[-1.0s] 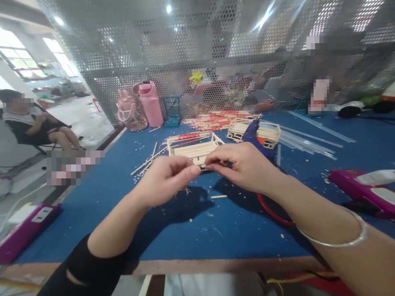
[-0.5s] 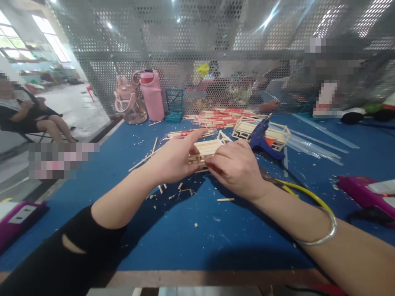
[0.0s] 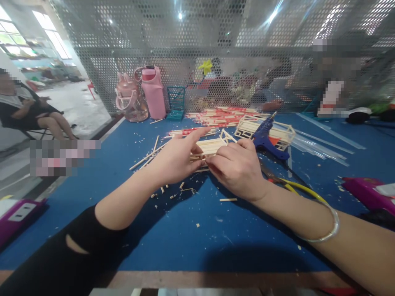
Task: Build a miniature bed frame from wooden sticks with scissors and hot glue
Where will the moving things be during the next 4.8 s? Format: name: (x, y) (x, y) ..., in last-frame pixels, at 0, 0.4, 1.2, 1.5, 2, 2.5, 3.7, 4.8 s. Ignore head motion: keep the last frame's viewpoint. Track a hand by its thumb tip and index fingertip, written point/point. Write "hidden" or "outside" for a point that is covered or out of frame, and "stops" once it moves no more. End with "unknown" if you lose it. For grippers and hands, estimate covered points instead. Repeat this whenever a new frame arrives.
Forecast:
short wooden stick piece: (205, 160) (218, 158) (206, 161) (208, 177) (276, 212) (256, 200) (254, 177) (260, 191)
scissors with red and yellow handles: (276, 182) (276, 182) (276, 182) (276, 182) (276, 182) (276, 182) (286, 213) (282, 214)
left hand: (203, 161)/(209, 130) (203, 158)/(209, 130) (200, 159)/(209, 132) (198, 151)/(199, 145) (278, 215)/(270, 225) (261, 199)/(253, 212) (268, 185)/(256, 195) (262, 193)/(266, 205)
right hand: (207, 158)/(212, 164) (218, 157)/(215, 157) (203, 159)/(207, 167) (212, 179)/(215, 186) (287, 213)/(267, 216) (279, 196)/(278, 188) (267, 231)/(259, 204) (266, 225)/(276, 225)

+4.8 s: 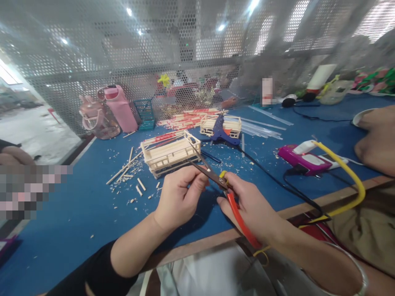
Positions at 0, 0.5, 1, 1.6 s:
scissors with red and yellow handles: (225, 187) (228, 184) (233, 174) (229, 154)
left hand: (205, 174)/(212, 183) (207, 174)/(210, 186) (214, 173)/(211, 175) (209, 177)/(208, 180)
right hand: (221, 199)/(225, 196) (230, 194)/(229, 194) (234, 191)/(231, 184) (210, 172)/(214, 169)

